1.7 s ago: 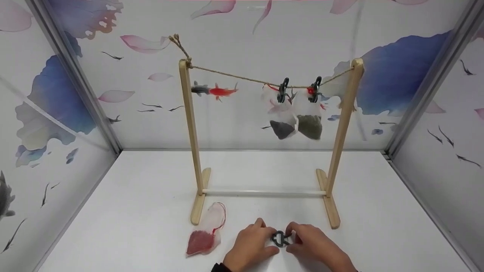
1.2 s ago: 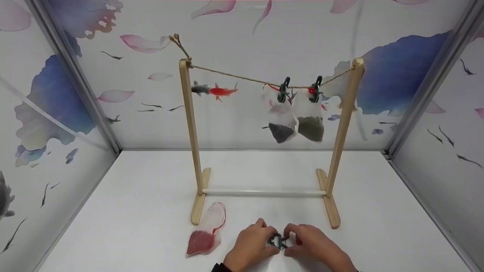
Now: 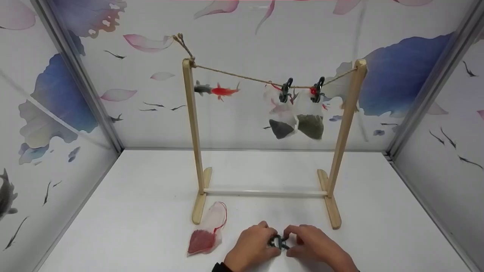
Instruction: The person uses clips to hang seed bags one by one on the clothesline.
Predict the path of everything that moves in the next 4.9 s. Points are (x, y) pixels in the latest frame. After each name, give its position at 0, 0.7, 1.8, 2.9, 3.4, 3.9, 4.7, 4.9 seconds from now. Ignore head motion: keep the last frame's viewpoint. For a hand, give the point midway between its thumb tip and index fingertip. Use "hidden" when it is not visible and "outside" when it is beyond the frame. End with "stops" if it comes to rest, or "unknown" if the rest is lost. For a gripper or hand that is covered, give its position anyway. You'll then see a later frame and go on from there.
dark green plastic clip: (279, 242) (280, 241) (285, 224) (285, 222) (288, 219) (294, 216) stops
left hand: (281, 244) (281, 242) (288, 225) (288, 223) (287, 221) (284, 217) (229, 222) (229, 226)
right hand: (289, 246) (290, 244) (296, 224) (295, 222) (297, 219) (306, 215) (305, 212) (304, 211)

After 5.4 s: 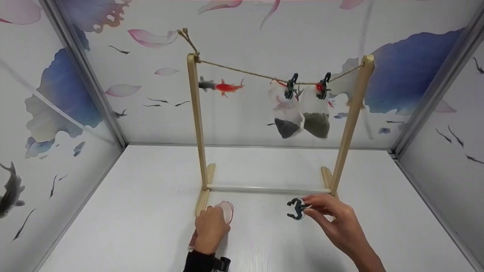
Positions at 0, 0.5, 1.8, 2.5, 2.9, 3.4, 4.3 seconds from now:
dark green plastic clip: (297, 209) (297, 209) hidden (291, 206) (285, 175) (279, 99) (248, 78)
mesh bag of red seeds: (210, 227) (210, 227) (210, 226) (219, 217) (231, 184) (237, 122) (230, 98)
left hand: (227, 222) (224, 219) (224, 218) (230, 212) (237, 173) (238, 117) (226, 91)

